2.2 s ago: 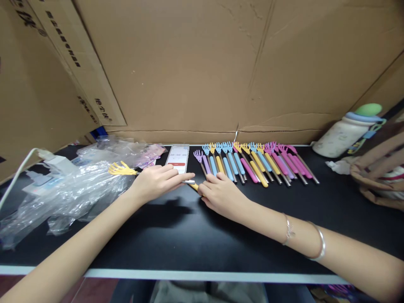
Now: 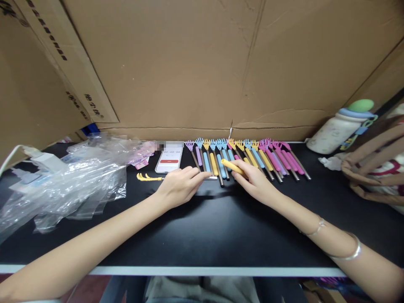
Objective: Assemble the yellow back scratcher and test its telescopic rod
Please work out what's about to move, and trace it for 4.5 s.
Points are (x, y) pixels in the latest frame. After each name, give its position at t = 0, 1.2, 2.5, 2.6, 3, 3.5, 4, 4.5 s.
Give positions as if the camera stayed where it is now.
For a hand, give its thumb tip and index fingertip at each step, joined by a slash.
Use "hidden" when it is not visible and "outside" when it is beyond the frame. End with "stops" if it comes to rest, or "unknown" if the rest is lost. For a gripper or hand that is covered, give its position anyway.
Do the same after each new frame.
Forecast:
yellow claw back scratcher with telescopic metal rod: (177, 178) (177, 179) (181, 181) (182, 179) (192, 179) (190, 175) (193, 178) (195, 180)
yellow handle grip sleeve: (234, 167) (232, 180) (231, 186) (232, 184) (234, 181) (236, 179) (237, 181) (237, 185)
left hand: (201, 181)/(209, 174) (201, 180)/(203, 176) (202, 185)/(207, 179) (201, 184)/(207, 175) (190, 178)/(187, 175) (191, 177)/(189, 176) (192, 179)/(193, 176) (193, 180)/(193, 177)
right hand: (233, 172)/(226, 166) (231, 184)/(222, 175) (229, 189)/(225, 185) (230, 187)/(226, 182) (233, 183)/(229, 180) (235, 182)/(234, 177) (235, 184)/(233, 181) (235, 186)/(231, 189)

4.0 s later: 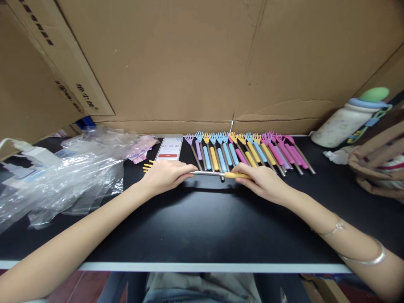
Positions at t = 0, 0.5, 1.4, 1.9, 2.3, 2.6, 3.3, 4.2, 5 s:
yellow claw back scratcher with telescopic metal rod: (192, 173) (194, 174) (196, 174) (190, 165) (190, 163) (191, 164) (196, 169) (199, 174) (201, 177)
yellow handle grip sleeve: (239, 176) (238, 179) (233, 176) (230, 165) (240, 164) (238, 167) (237, 172) (235, 172) (234, 179)
left hand: (192, 174)/(192, 171) (192, 175)/(193, 171) (197, 177)/(191, 175) (190, 167)/(189, 165) (187, 164)/(179, 162) (187, 165)/(179, 164) (191, 170)/(180, 170) (193, 175)/(182, 175) (195, 177)/(183, 179)
right hand: (237, 179)/(234, 175) (237, 181)/(232, 184) (228, 178)/(226, 173) (228, 170)/(232, 165) (242, 168)/(246, 165) (239, 170)/(242, 170) (237, 173)/(242, 182) (236, 175)/(238, 173) (233, 179)/(239, 189)

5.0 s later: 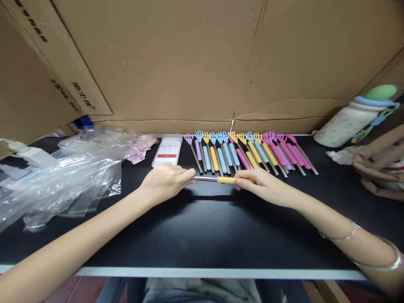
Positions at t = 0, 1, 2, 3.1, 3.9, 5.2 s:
yellow claw back scratcher with telescopic metal rod: (201, 178) (201, 179) (201, 176) (209, 183) (214, 157) (217, 146)
yellow handle grip sleeve: (234, 181) (233, 180) (232, 177) (245, 184) (278, 160) (303, 150)
left hand: (195, 178)/(182, 180) (195, 179)/(183, 180) (195, 178)/(187, 177) (204, 184)/(195, 183) (175, 159)/(168, 161) (148, 148)/(151, 147)
right hand: (234, 181)/(240, 190) (232, 184)/(238, 183) (233, 181)/(237, 176) (227, 186)/(229, 184) (261, 161)/(256, 159) (290, 153)/(286, 157)

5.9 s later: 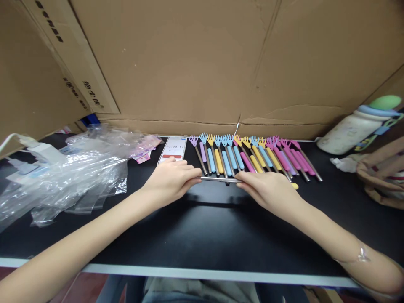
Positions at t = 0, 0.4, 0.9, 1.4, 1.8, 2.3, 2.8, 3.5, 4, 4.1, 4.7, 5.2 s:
yellow claw back scratcher with telescopic metal rod: (220, 179) (222, 179) (227, 156) (225, 164) (220, 175) (221, 193) (226, 168) (223, 184) (230, 175) (231, 173) (224, 185) (227, 178)
yellow handle grip sleeve: (284, 185) (289, 184) (314, 161) (309, 170) (272, 180) (300, 203) (323, 175) hidden hidden hidden hidden hidden
left hand: (200, 178)/(191, 180) (203, 179)/(194, 180) (162, 156)/(157, 155) (155, 162)/(152, 161) (181, 172)/(176, 171) (199, 190)/(188, 190) (152, 167)/(145, 167) (201, 180)/(191, 183) (153, 169)/(144, 171) (153, 170)/(145, 172) (193, 179)/(184, 183) (181, 175)/(172, 177)
right hand: (241, 183)/(242, 181) (241, 184)/(245, 182) (292, 161)/(293, 161) (304, 172)/(301, 170) (271, 183)/(268, 179) (238, 198)/(240, 196) (300, 178)/(300, 177) (241, 189)/(243, 188) (307, 181)/(305, 179) (309, 181)/(308, 179) (258, 189)/(258, 189) (274, 184)/(278, 184)

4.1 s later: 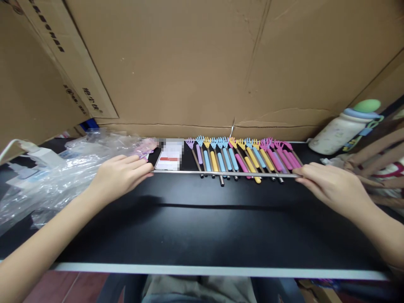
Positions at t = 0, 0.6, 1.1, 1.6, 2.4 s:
yellow claw back scratcher with telescopic metal rod: (225, 173) (218, 185) (221, 179) (223, 172) (218, 188)
left hand: (151, 172)/(142, 174) (189, 180)/(180, 184) (177, 176)/(169, 178) (151, 170)/(150, 169) (192, 185)/(184, 187)
right hand: (298, 180)/(297, 178) (249, 188)/(250, 188) (265, 183)/(269, 183) (295, 177)/(296, 177) (241, 193)/(240, 190)

